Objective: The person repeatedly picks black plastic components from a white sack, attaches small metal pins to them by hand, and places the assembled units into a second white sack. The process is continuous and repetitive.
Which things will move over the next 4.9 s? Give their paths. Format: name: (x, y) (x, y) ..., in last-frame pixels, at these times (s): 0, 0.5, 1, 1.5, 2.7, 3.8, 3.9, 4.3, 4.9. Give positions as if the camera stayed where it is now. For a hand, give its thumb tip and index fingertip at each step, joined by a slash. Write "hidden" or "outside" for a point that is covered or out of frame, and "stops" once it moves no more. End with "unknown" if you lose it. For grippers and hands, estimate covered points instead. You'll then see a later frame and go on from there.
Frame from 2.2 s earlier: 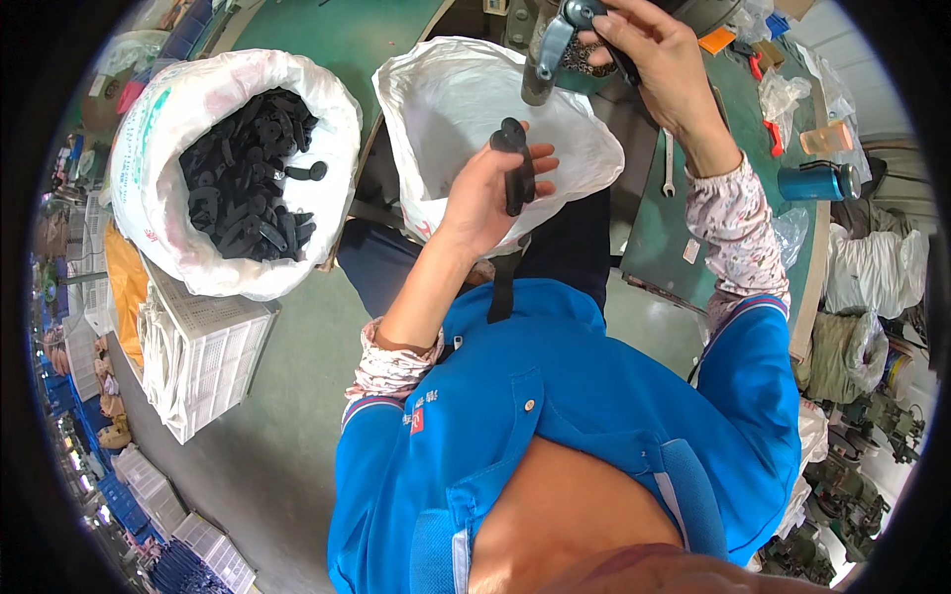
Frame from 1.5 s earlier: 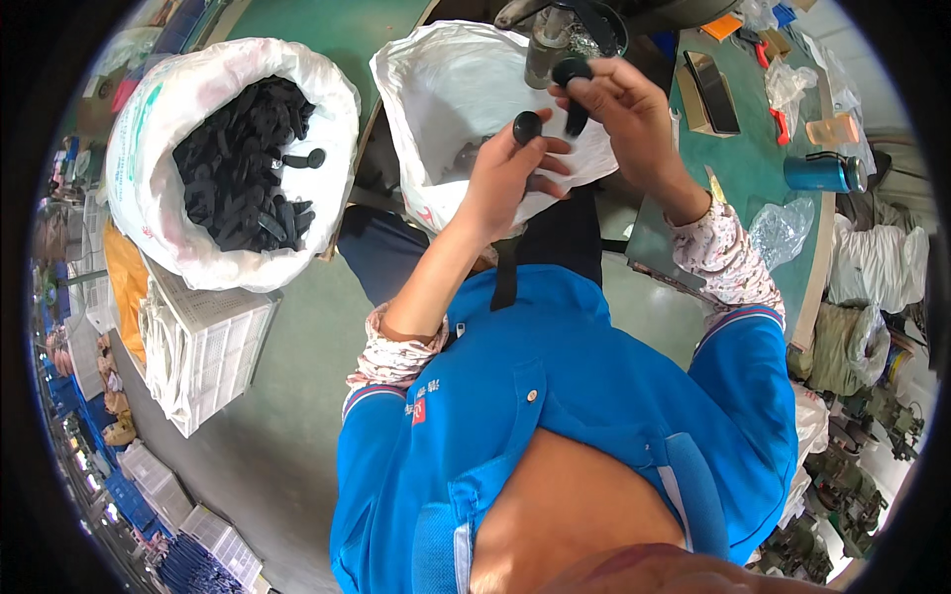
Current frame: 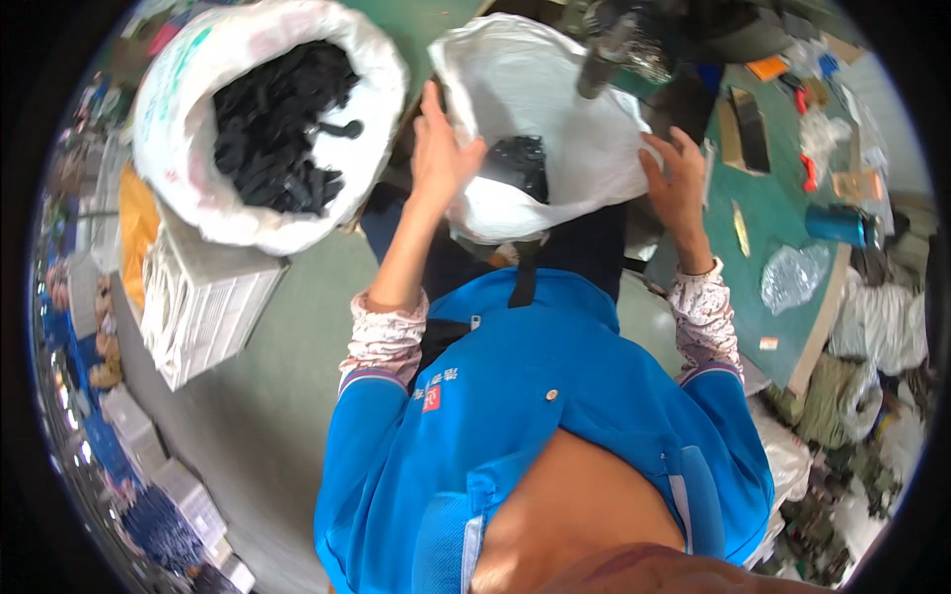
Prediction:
left hand: (475, 141)/(429, 89) (327, 188)/(312, 130) (330, 198)/(322, 163) (312, 191)/(301, 166) (332, 190)/(328, 138) (345, 178)/(331, 136) (343, 178)/(332, 134) (340, 162)/(318, 125) (240, 123)/(246, 120)
right hand: (645, 155)/(649, 136) (641, 128)/(643, 106) (605, 179)/(601, 159) (609, 186)/(603, 166) (593, 185)/(586, 167) (592, 189)/(583, 172) (594, 187)/(585, 169) (600, 195)/(591, 178) (592, 195)/(582, 177)

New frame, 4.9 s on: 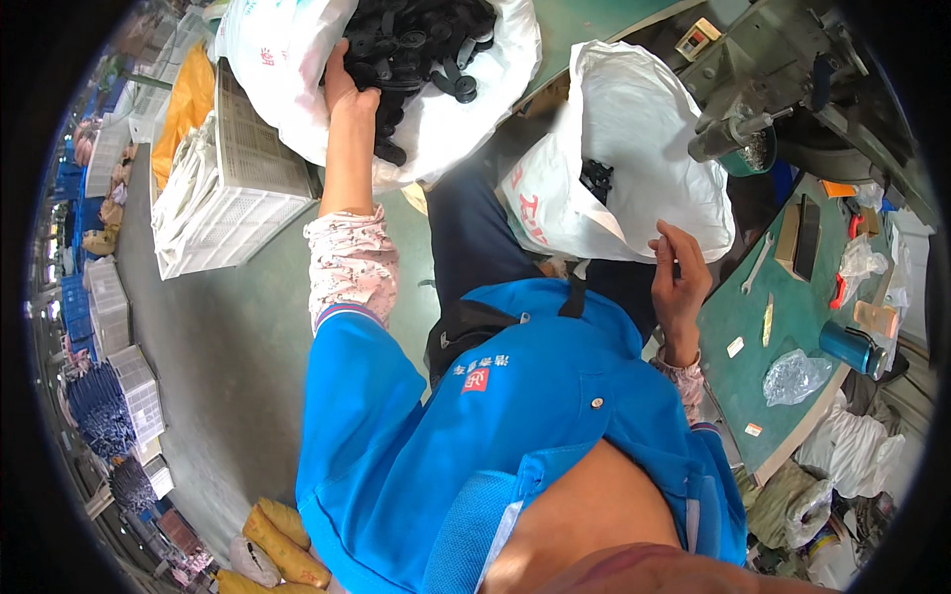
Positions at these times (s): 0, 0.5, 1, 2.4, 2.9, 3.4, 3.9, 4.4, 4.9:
bunch of black plastic components: hidden (495, 83) (604, 111) (629, 128) (623, 161) (637, 173) (644, 188) (646, 166) (654, 172)
black plastic hinged component: hidden hidden (753, 212) (765, 101) (774, 144) hidden hidden hidden hidden
black plastic hinged component: hidden hidden hidden hidden (688, 172) (722, 208) (698, 198) (707, 181) (781, 132)
left hand: (343, 41)/(347, 41) (428, 50)/(487, 39) (573, 66)/(607, 69) (608, 90)/(635, 84) (616, 130)/(650, 144) (640, 170)/(666, 156) (651, 187)/(670, 175) (655, 135)/(671, 128) (662, 149)/(681, 154)
right hand: (663, 244)/(661, 225) (599, 161)/(591, 139) (763, 206)/(753, 183) (799, 98)/(783, 91) (694, 201)/(702, 171) (729, 199)/(715, 170) (704, 189)/(690, 176) (717, 197)/(714, 167) (808, 120)/(799, 98)

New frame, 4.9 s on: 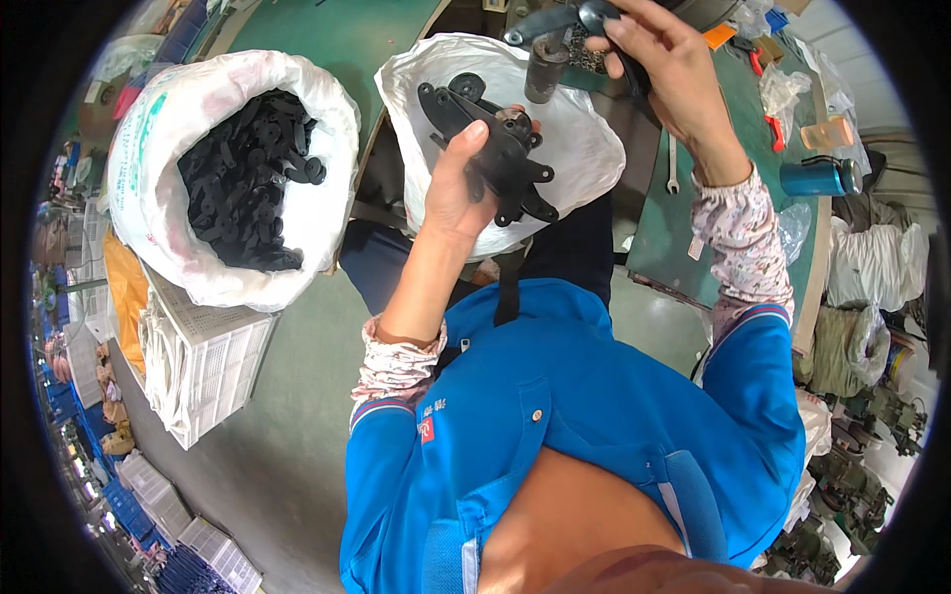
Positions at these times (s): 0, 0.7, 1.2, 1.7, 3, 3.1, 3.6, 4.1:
bunch of black plastic components: (490, 146) (492, 143) (500, 146) (496, 156) (517, 170) (515, 172) (502, 166) (505, 165)
black plastic hinged component: hidden (527, 127) (538, 130) (569, 104) hidden hidden hidden hidden
black plastic hinged component: hidden hidden hidden hidden (586, 123) (589, 114) (595, 41) (589, 23)
left hand: (478, 123)/(512, 110) (500, 121)/(513, 110) (485, 121)/(515, 121) (506, 137)/(521, 108) (516, 166)/(546, 124) (511, 165)/(542, 120) (510, 161)/(521, 127) (518, 158)/(525, 130)
right hand: outside (521, 154)/(535, 114) (555, 119)/(539, 114) (597, 102)/(591, 93) (597, 123)/(575, 98) (598, 115)/(580, 87) outside outside

